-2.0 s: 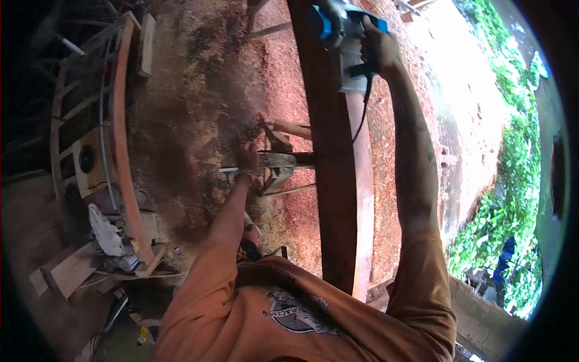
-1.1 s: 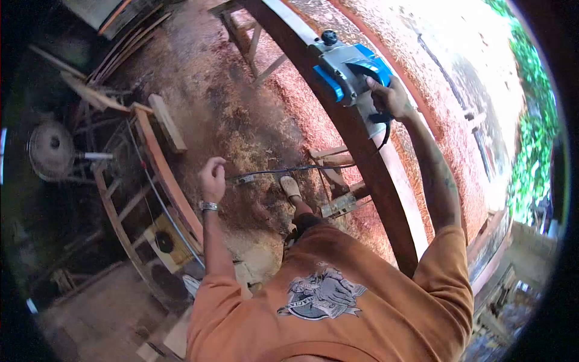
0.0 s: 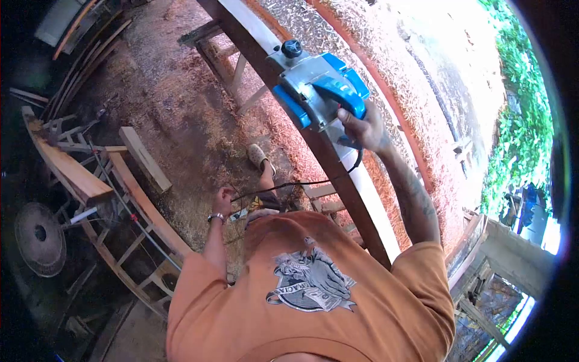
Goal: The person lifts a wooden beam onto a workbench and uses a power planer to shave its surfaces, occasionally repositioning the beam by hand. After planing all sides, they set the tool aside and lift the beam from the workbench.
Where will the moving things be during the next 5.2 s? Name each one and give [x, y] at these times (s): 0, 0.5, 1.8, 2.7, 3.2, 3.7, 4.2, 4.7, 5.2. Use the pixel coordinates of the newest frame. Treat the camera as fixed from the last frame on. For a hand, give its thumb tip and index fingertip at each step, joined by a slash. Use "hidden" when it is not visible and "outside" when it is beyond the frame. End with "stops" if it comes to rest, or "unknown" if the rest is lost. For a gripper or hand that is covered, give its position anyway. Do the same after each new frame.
blue and silver power planer: [317, 89] [278, 30] [311, 74] outside outside outside outside outside outside
black power cord: [294, 185] [261, 150] [276, 169] [244, 113] [207, 77] [196, 45] [195, 35] [201, 34] [190, 33]
left hand: [228, 194]/[231, 189] [214, 157]/[216, 155] [226, 177]/[228, 174] [184, 132]/[187, 133] [135, 94]/[137, 96] [142, 62]/[144, 63] [144, 61]/[147, 60] [152, 70]/[155, 70] [154, 69]/[158, 70]
right hand: [337, 112]/[344, 119] [282, 44]/[292, 50] [322, 104]/[323, 100] outside outside outside outside outside outside

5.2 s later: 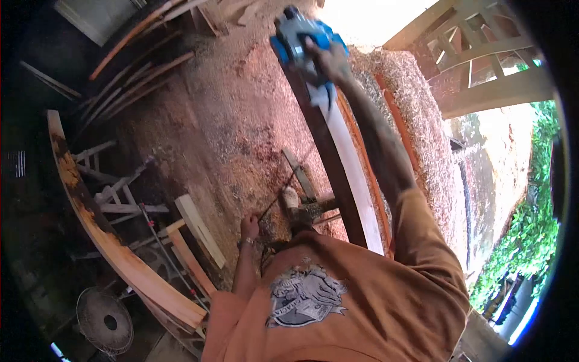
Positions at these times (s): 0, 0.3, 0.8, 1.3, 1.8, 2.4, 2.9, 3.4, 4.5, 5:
blue and silver power planer: [306, 45] [370, 208] [382, 332] [390, 322] [387, 277] [368, 184] [326, 92] [297, 33] outside outside
black power cord: [294, 174] [319, 249] [327, 318] [339, 314] [325, 279] [317, 235] [308, 201] [294, 168] [290, 341] [303, 348]
left hand: [253, 216]/[256, 214] [244, 239]/[247, 236] [299, 271]/[301, 268] [300, 284]/[301, 281] [271, 259]/[272, 256] [253, 229]/[255, 228] [249, 218]/[252, 218] [251, 216]/[254, 216] [334, 288]/[332, 280] [342, 333]/[340, 329]
right hand: [309, 45]/[313, 52] [386, 230]/[385, 230] [387, 350]/[383, 348] [390, 343]/[390, 341] [389, 306]/[390, 302] [377, 219]/[381, 224] [337, 106]/[342, 122] [294, 27]/[305, 40] outside outside

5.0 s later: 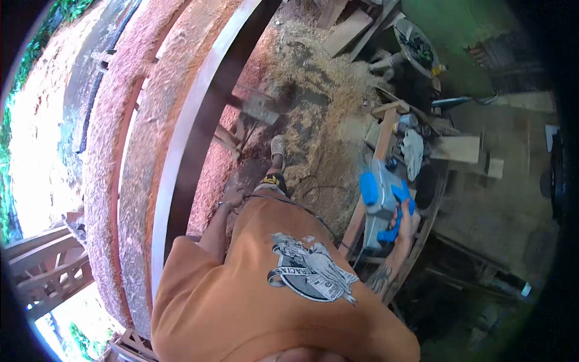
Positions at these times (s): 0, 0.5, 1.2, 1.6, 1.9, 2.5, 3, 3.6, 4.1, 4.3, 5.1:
blue and silver power planer: [384, 199] [421, 127] [359, 3] [318, 8] [318, 13] [318, 8] outside outside outside outside outside
black power cord: [308, 212] [335, 107] [364, 28] [329, 24] [339, 27] [333, 23] [348, 10] outside outside [308, 2] [297, 22]
left hand: [246, 189]/[246, 189] [309, 97]/[309, 103] [310, 32]/[307, 36] [324, 38]/[327, 44] [338, 42]/[339, 46] [328, 36]/[329, 41] [329, 38]/[331, 44] [359, 38]/[361, 40] [362, 22]/[364, 24] [358, 28]/[359, 29] [349, 62]/[350, 65]
right hand: [408, 196]/[399, 207] [438, 118]/[434, 129] [365, 5]/[365, 5] [326, 8]/[324, 8] [324, 12]/[322, 11] [324, 8]/[322, 8] outside outside outside outside outside

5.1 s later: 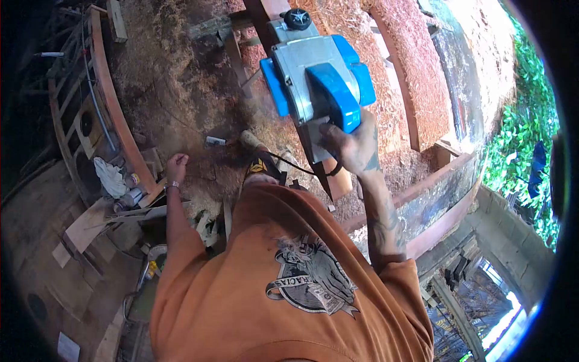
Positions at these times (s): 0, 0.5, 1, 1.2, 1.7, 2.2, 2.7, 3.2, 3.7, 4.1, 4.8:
blue and silver power planer: [315, 80] [278, 7] outside outside outside outside outside outside hidden hidden hidden
black power cord: [276, 157] [256, 89] [246, 46] [248, 46] [257, 52] [249, 44] [251, 41] [234, 21] outside outside outside
left hand: [187, 155]/[186, 156] [180, 66]/[179, 64] [201, 34]/[198, 40] [200, 35]/[197, 42] [201, 37]/[198, 42] [200, 35]/[195, 41] [200, 37]/[197, 43] [186, 40]/[186, 47] [85, 9]/[86, 12] outside outside
right hand: [329, 131]/[329, 116] [295, 43]/[298, 39] outside outside outside outside outside unknown

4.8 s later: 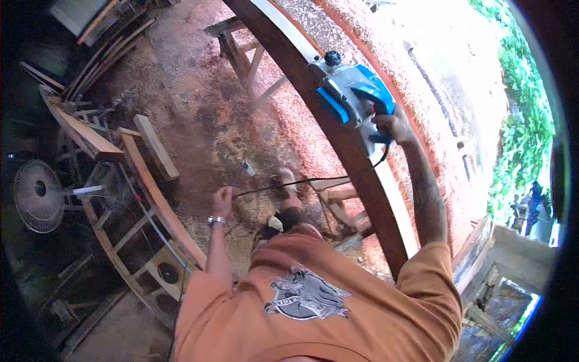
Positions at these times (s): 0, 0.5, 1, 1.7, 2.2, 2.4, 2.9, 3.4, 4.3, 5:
blue and silver power planer: [353, 98] [335, 61] [314, 28] outside outside outside outside outside outside outside
black power cord: [303, 181] [301, 147] [285, 120] [271, 101] [257, 75] [249, 61] [237, 31] [229, 15] [245, 18] [230, 10]
left hand: [231, 189]/[232, 189] [226, 141]/[225, 145] [227, 113]/[225, 118] [218, 113]/[217, 119] [207, 92]/[209, 93] [203, 73]/[204, 73] [193, 38]/[193, 38] [195, 25]/[198, 24] [217, 34]/[217, 39] [215, 32]/[217, 37]
right hand: [376, 120]/[376, 117] [360, 89]/[361, 86] [331, 50]/[328, 46] [285, 5]/[287, 7] outside outside outside outside outside outside

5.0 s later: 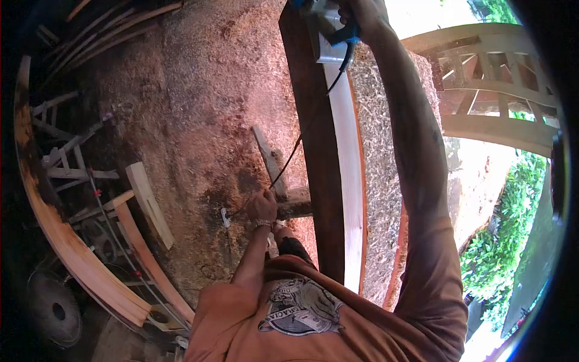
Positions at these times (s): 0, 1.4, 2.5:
blue and silver power planer: [327, 16] [328, 3] [366, 348]
black power cord: [300, 138] [295, 130] [295, 305]
left hand: [267, 190]/[265, 192] [265, 192]/[265, 196] [260, 249]/[255, 243]
right hand: outside [342, 5]/[343, 8] outside

